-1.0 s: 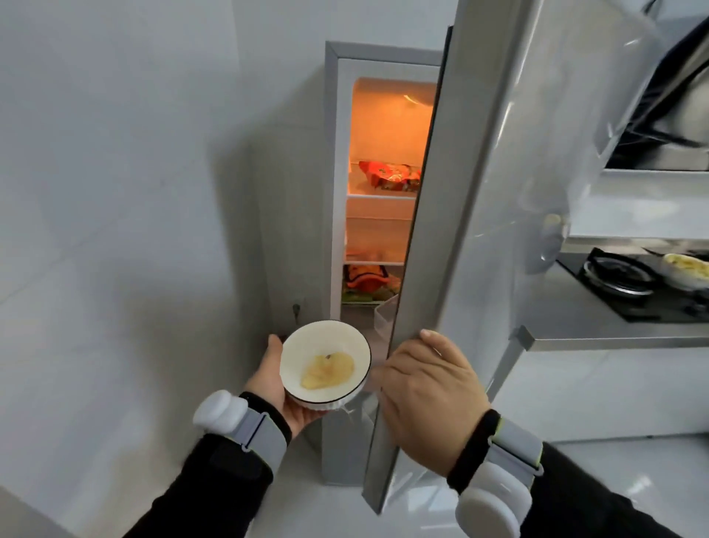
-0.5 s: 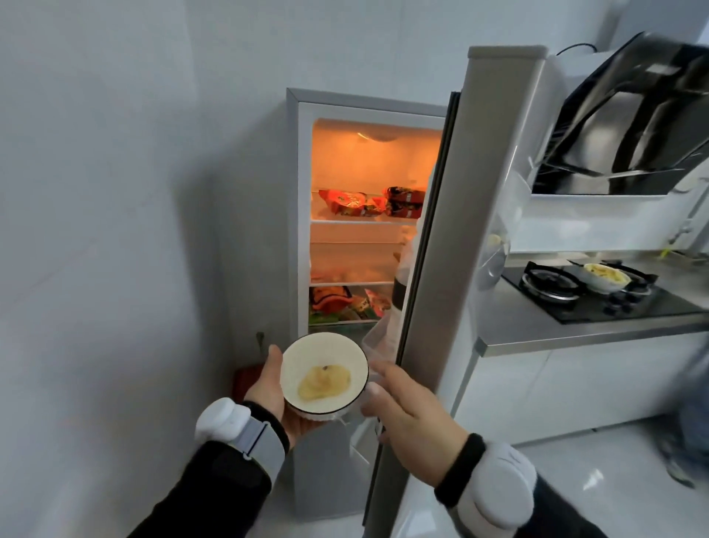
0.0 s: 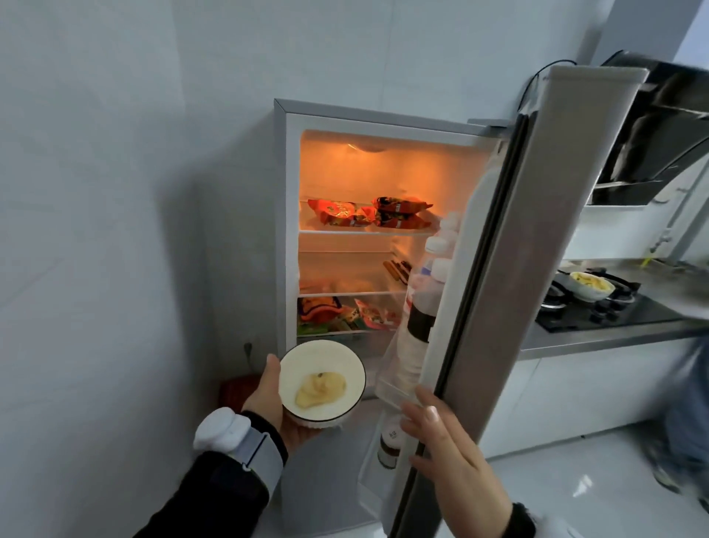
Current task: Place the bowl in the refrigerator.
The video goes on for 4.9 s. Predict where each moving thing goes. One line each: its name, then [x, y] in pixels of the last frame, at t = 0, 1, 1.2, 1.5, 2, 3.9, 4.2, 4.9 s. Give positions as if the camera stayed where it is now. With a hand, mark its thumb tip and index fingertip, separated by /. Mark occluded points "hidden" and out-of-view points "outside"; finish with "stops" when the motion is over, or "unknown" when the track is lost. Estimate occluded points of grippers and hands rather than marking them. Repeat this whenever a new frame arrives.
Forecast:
white bowl with dark rim holding yellow food: [321, 383] [333, 342] [330, 335] [339, 329] [353, 296] [353, 272] stops
silver refrigerator door: [487, 305] [530, 275] stops
left hand: [273, 355]/[323, 367] [303, 331]/[323, 332] [300, 323]/[318, 325] [311, 317]/[327, 319] [334, 288]/[343, 292] unknown
right hand: [426, 414]/[405, 385] [371, 331]/[373, 341] [375, 331]/[367, 344] [388, 336]/[381, 347] [399, 334]/[391, 343] [370, 273]/[363, 284] [378, 280]/[373, 284] [436, 339]/[425, 349]

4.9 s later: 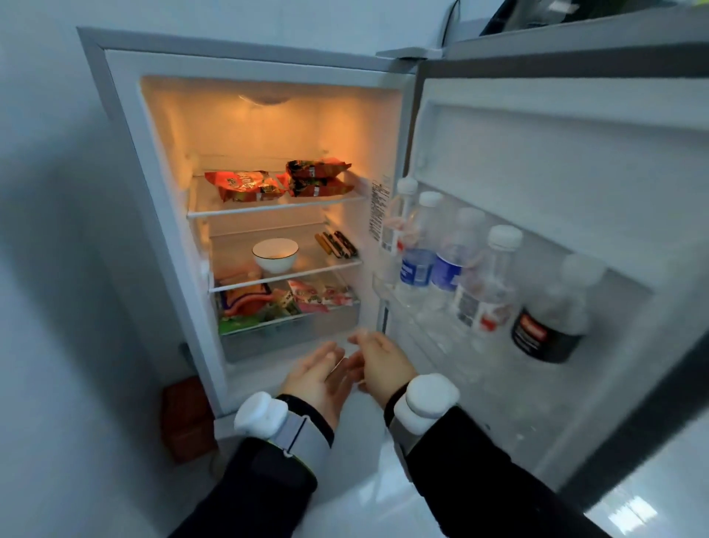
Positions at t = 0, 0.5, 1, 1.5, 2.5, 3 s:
silver refrigerator door: [515, 266] [515, 266] [467, 275] [426, 283] [312, 229] [307, 211]
left hand: [333, 356]/[338, 343] [486, 401]/[497, 389] [506, 420]/[496, 422] [399, 379]/[373, 306] [185, 275]/[137, 242] [194, 265]/[133, 227]
right hand: [359, 331]/[346, 346] [522, 369]/[497, 374] [637, 420]/[609, 437] [526, 384]/[514, 353] [281, 297]/[270, 295] [272, 278]/[265, 291]

